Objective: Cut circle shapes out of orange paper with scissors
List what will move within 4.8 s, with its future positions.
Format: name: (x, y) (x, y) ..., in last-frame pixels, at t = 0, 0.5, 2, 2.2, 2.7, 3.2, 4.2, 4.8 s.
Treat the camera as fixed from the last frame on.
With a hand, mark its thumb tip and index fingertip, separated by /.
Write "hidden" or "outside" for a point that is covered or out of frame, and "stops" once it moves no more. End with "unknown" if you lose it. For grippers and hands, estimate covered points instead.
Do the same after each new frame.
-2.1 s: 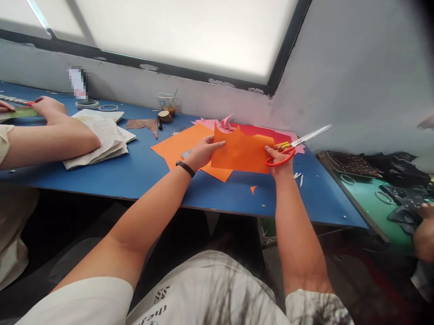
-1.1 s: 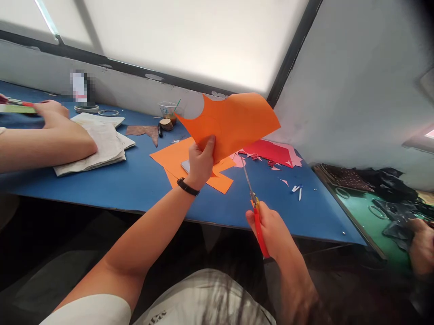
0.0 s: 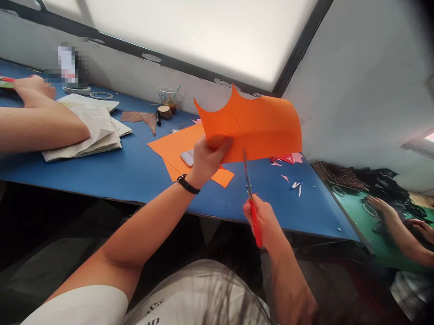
orange paper with scalloped edge and traced circle: (248, 127) (248, 129) (253, 133) (252, 137) (254, 138) (258, 141) (253, 143) (249, 143)
left hand: (235, 138)/(221, 144) (233, 140)/(220, 148) (236, 144)/(225, 146) (240, 144)/(225, 146) (241, 145)/(227, 144) (243, 147)/(230, 145) (243, 146)/(236, 147) (241, 145)/(238, 144)

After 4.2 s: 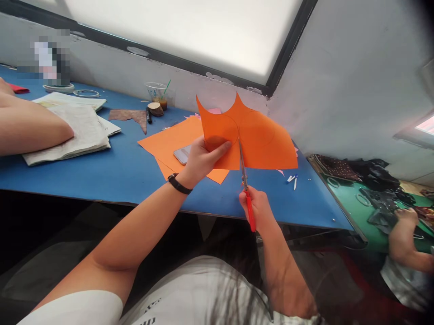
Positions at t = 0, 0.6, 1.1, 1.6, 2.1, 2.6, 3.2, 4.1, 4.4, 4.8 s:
orange paper with scalloped edge and traced circle: (245, 137) (242, 137) (233, 142) (234, 141) stops
right hand: (235, 189)/(244, 202) (235, 187)/(246, 200) (233, 187)/(244, 199) (233, 187)/(244, 199) (233, 186)/(238, 199) (231, 186)/(240, 200) (232, 184)/(239, 199) (232, 184)/(234, 197) (231, 184)/(235, 197) (234, 186)/(239, 198)

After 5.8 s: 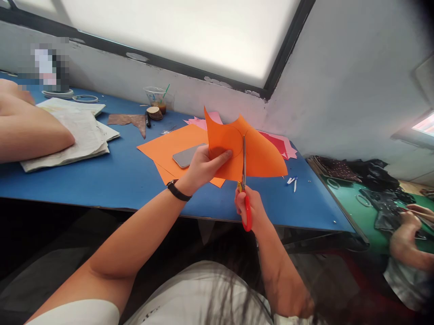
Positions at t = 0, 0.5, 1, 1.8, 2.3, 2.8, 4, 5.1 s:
orange paper with scalloped edge and traced circle: (239, 151) (234, 150) (237, 151) (229, 155) (227, 156) (227, 157) (230, 162) (229, 170)
left hand: (236, 149)/(233, 154) (237, 150)/(234, 154) (236, 151)/(234, 154) (234, 150)/(231, 154) (235, 149)/(231, 155) (231, 150)/(230, 151) (234, 156)/(234, 153) (232, 163)/(237, 159)
right hand: (236, 188)/(236, 200) (233, 186)/(235, 200) (232, 187)/(237, 200) (236, 188)/(237, 201) (237, 187)/(237, 200) (238, 190)/(238, 205) (237, 191)/(238, 204) (250, 194)/(243, 207)

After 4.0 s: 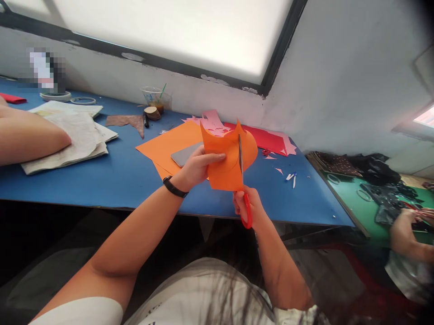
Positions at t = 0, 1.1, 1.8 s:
orange paper with scalloped edge and traced circle: (227, 159) (226, 167) (226, 168)
right hand: (234, 188)/(236, 201) (246, 190)/(241, 203) (245, 188)/(239, 201)

